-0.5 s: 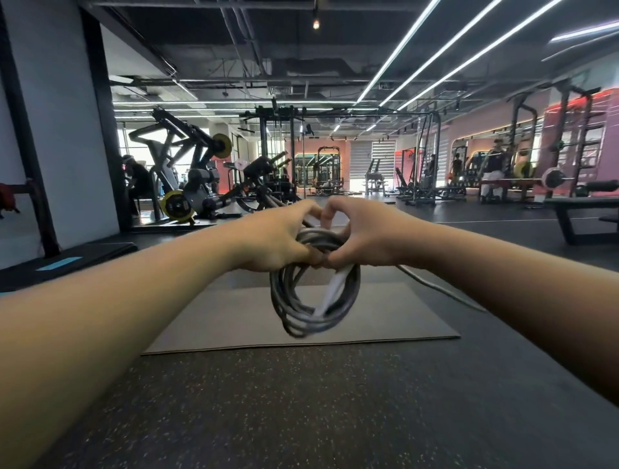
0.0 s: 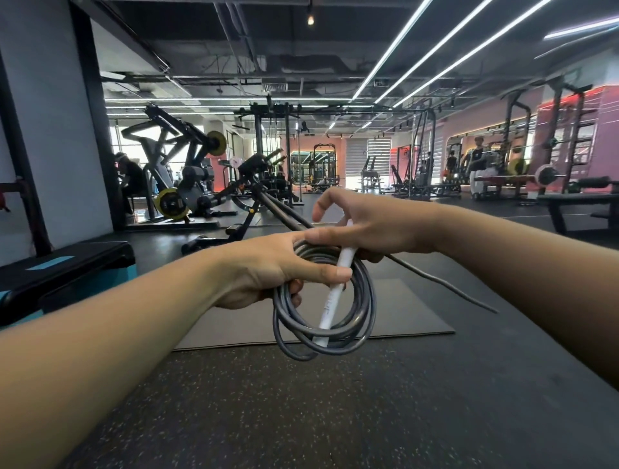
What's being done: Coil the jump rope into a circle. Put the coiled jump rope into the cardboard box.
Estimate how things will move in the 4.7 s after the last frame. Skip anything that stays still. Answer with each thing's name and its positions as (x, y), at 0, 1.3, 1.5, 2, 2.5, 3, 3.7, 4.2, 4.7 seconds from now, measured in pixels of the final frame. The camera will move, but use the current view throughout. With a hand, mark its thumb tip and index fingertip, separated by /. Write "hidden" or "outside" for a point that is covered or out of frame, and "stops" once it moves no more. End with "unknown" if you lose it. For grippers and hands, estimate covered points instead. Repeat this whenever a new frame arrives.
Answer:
gray jump rope with white handle: (324, 300) (293, 229) (309, 264) (309, 275) (231, 250) outside hidden outside outside
left hand: (355, 278)/(345, 259) (283, 200)/(252, 207) (295, 253)/(259, 153) (312, 263)/(313, 241) (227, 226)/(212, 223) outside unknown
right hand: (309, 237)/(316, 223) (302, 234)/(310, 230) (318, 261)/(322, 246) (313, 249)/(315, 237) (241, 227)/(234, 228) outside unknown

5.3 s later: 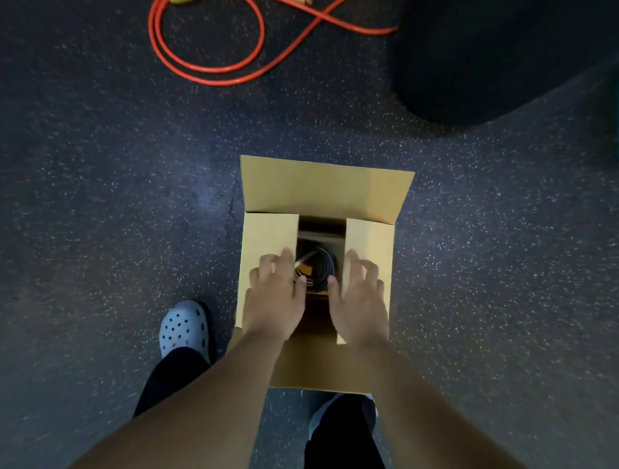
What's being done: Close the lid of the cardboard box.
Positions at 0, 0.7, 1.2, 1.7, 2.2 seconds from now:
left hand: (304, 272)/(291, 245) (337, 389)/(328, 294) (316, 360)/(336, 320) (319, 306)/(297, 239) (301, 267)/(299, 234)
right hand: (331, 274)/(352, 246) (336, 242)/(336, 215) (324, 205)/(338, 169) (320, 252)/(328, 238) (334, 274)/(343, 244)

